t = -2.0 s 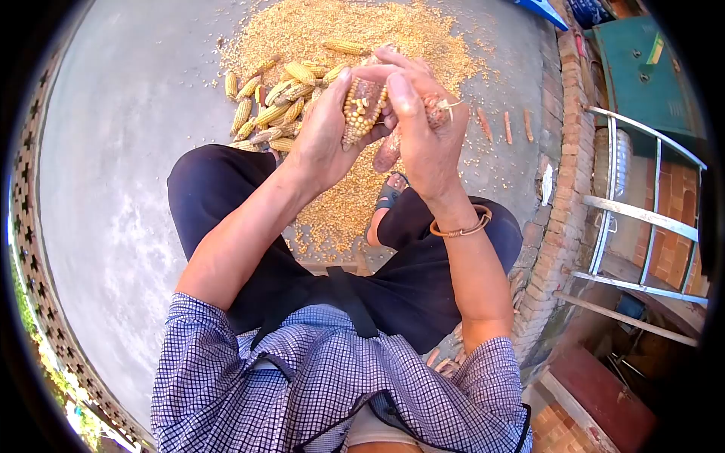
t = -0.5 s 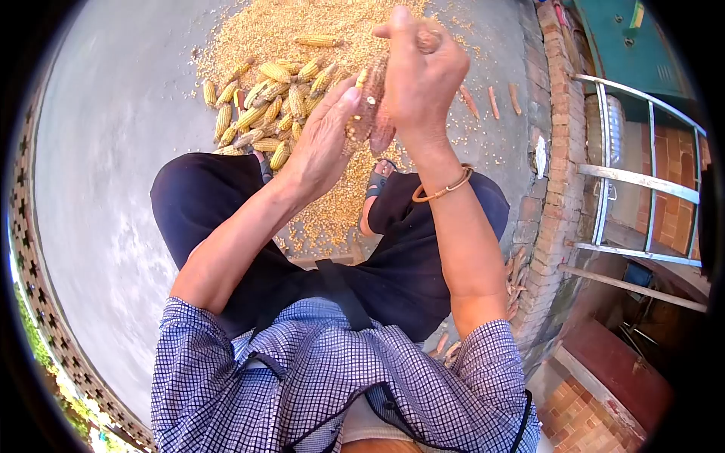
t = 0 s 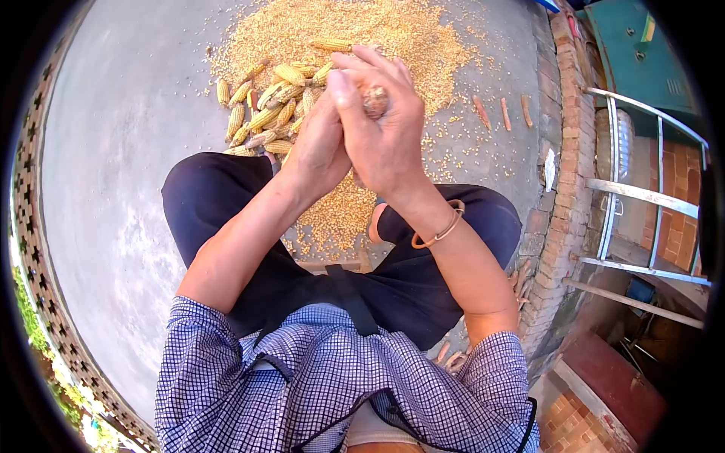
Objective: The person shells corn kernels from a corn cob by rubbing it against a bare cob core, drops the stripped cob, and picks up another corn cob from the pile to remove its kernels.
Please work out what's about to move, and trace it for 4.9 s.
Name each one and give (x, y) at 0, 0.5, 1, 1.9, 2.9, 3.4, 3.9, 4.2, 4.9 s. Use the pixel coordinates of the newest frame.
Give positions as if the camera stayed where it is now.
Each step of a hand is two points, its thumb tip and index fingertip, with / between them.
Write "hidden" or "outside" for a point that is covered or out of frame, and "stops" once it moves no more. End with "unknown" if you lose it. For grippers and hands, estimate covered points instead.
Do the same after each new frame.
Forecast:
partly shelled corn cob: (376, 105) (368, 96) (378, 112) (375, 115) (363, 114) (364, 106) (378, 109) (372, 110) (379, 106)
bare reddish cob core: (374, 111) (424, 119) (397, 131) (373, 159) (367, 152) (390, 130) (383, 140) (399, 127) (398, 125)
left hand: (348, 81)/(377, 78) (351, 85)/(381, 98) (363, 87)/(384, 98) (361, 100)/(380, 96) (357, 100)/(374, 94) (351, 91)/(378, 98) (363, 96)/(381, 94) (358, 93)/(383, 111) (362, 91)/(386, 105)
right hand: (346, 71)/(347, 69) (466, 31)/(422, 36) (424, 49)/(389, 46) (403, 71)/(384, 73) (364, 88)/(363, 79) (380, 72)/(351, 73) (389, 66)/(374, 70) (405, 58)/(381, 55) (424, 56)/(395, 57)

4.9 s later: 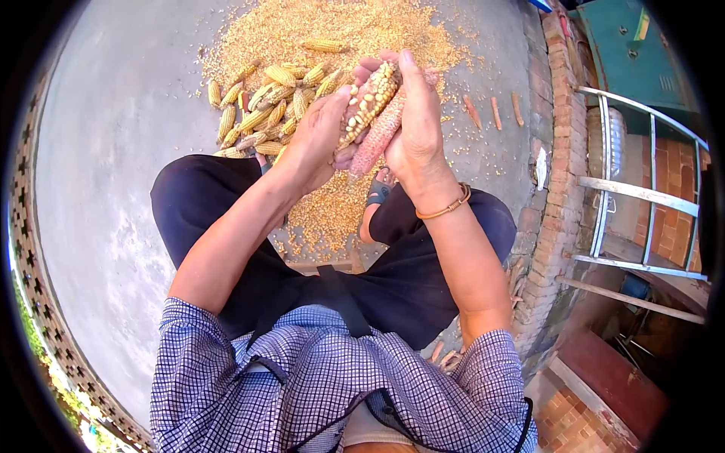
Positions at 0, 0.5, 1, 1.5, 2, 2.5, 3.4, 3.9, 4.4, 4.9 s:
partly shelled corn cob: (367, 105) (355, 124) (365, 107) (356, 111) (367, 107) (359, 99) (351, 95) (356, 86) (353, 84) (364, 71)
bare reddish cob core: (386, 125) (372, 135) (386, 127) (385, 126) (394, 121) (400, 111) (400, 107) (383, 111) (386, 103) (383, 89)
left hand: (350, 91)/(374, 105) (344, 100)/(363, 105) (351, 93)/(381, 111) (362, 102)/(374, 112) (371, 127)/(367, 109) (330, 84)/(354, 102) (345, 102)/(362, 112) (350, 107)/(349, 86) (331, 78)/(367, 107) (355, 94)/(357, 82)
right hand: (411, 55)/(383, 56) (373, 70)/(374, 66) (407, 52)/(379, 52) (374, 66)/(370, 57) (378, 70)/(377, 59) (390, 65)/(385, 47) (394, 62)/(379, 41) (388, 55)/(358, 49) (388, 39)/(364, 66) (355, 56)/(354, 72)

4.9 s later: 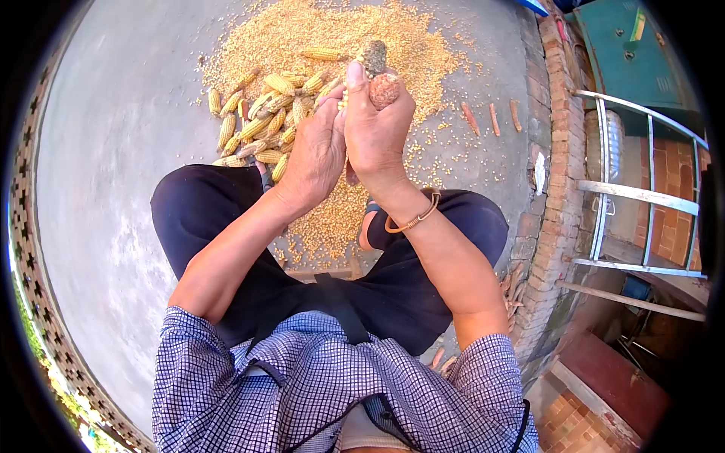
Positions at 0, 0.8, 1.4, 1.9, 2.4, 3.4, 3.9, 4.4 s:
partly shelled corn cob: (360, 82) (352, 67) (317, 78) (320, 80) (329, 78) (339, 80) (340, 89) (333, 101)
bare reddish cob core: (379, 100) (371, 93) (363, 98) (365, 110) (377, 108) (380, 110) (397, 102) (393, 107)
left hand: (353, 105)/(354, 92) (343, 101)/(347, 92) (298, 78)/(337, 95) (295, 78)/(342, 99) (307, 85)/(346, 100) (315, 90)/(341, 102) (331, 119)/(319, 101) (344, 135)/(326, 102)
right hand: (351, 67)/(351, 83) (344, 59)/(325, 81) (346, 54)/(325, 61) (341, 74)/(330, 64) (353, 73)/(339, 72) (367, 69)/(347, 69) (380, 71)/(381, 36) (352, 92)/(357, 52)

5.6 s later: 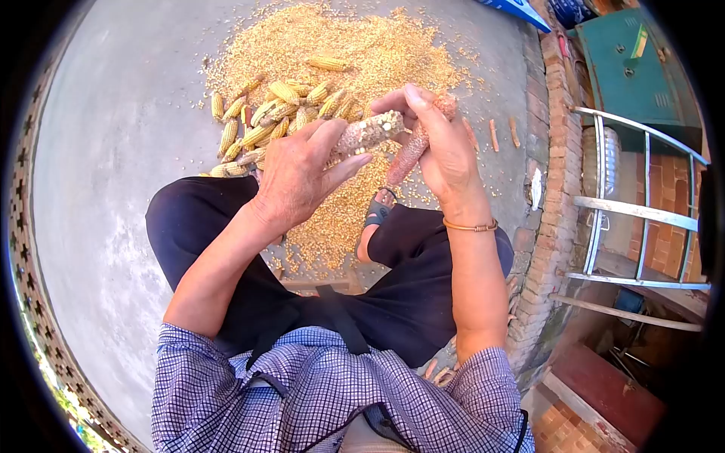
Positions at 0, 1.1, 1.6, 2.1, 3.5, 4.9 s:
partly shelled corn cob: (362, 135) (355, 126) (356, 150) (358, 154) (370, 165) (352, 177)
left hand: (359, 160)/(344, 129) (358, 150)/(342, 127) (346, 123)/(360, 150) (354, 121)/(369, 160) (367, 133)/(389, 156) (357, 125)/(380, 163)
right hand: (410, 91)/(388, 101) (399, 103)/(375, 93) (388, 108)/(372, 107) (382, 106)/(374, 115) (404, 101)/(401, 117) (379, 113)/(379, 123)

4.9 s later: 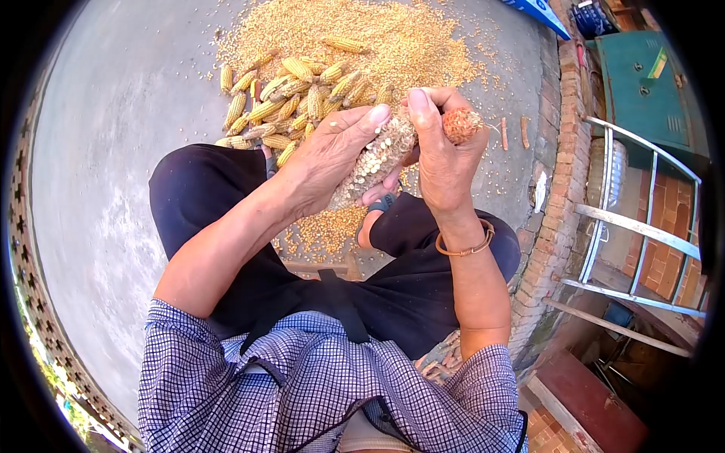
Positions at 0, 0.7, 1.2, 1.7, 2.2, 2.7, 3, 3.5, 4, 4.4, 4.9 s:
partly shelled corn cob: (376, 156) (392, 136) (398, 119) (397, 144) (402, 137) (402, 131) (401, 130) (390, 137) (389, 141) (395, 134) (395, 128)
left hand: (388, 102)/(406, 145) (371, 93)/(411, 133) (391, 125)/(401, 125) (399, 119)/(404, 148) (381, 102)/(402, 142) (382, 118)/(412, 115) (376, 111)/(401, 121) (381, 111)/(397, 130) (398, 125)/(400, 144) (412, 164)/(399, 131) (401, 160)/(389, 131)
right hand: (413, 93)/(409, 103) (462, 79)/(434, 79) (434, 82)/(421, 76) (438, 89)/(431, 93) (442, 88)/(435, 87) (464, 78)/(443, 69) (454, 84)/(444, 75) (435, 84)/(427, 86) (417, 85)/(413, 91) (411, 92)/(410, 100) (413, 90)/(412, 99)

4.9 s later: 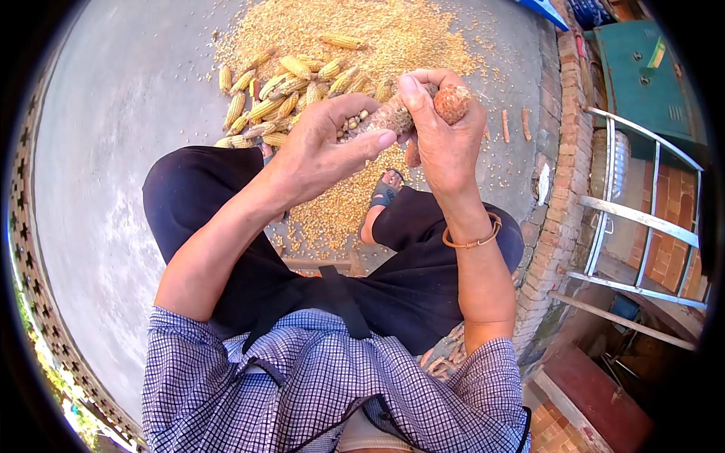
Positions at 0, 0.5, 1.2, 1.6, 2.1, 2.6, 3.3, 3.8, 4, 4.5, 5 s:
partly shelled corn cob: (387, 118) (388, 78) (372, 86) (352, 84) (346, 83) (334, 88) (343, 73) (348, 70) (353, 67) (371, 64) (375, 70)
bare reddish cob core: (437, 120) (464, 116) (466, 123) (444, 131) (435, 138) (417, 158) (423, 148) (419, 153) (440, 140) (459, 138) (464, 142)
left hand: (394, 150)/(383, 122) (372, 122)/(370, 74) (340, 87)/(359, 54) (308, 57)/(339, 53) (282, 32)/(329, 47) (294, 40)/(323, 41) (316, 59)/(330, 9) (308, 57)/(334, 24) (306, 54)/(331, 18) (327, 58)/(340, 15) (325, 53)/(346, 16)
right hand: (403, 79)/(403, 88) (447, 69)/(439, 56) (421, 100)/(410, 78) (388, 115)/(387, 82) (379, 114)/(383, 81) (370, 120)/(376, 84) (373, 117)/(383, 77) (378, 116)/(396, 75) (383, 117)/(400, 77) (405, 105)/(423, 68) (403, 114)/(425, 71)

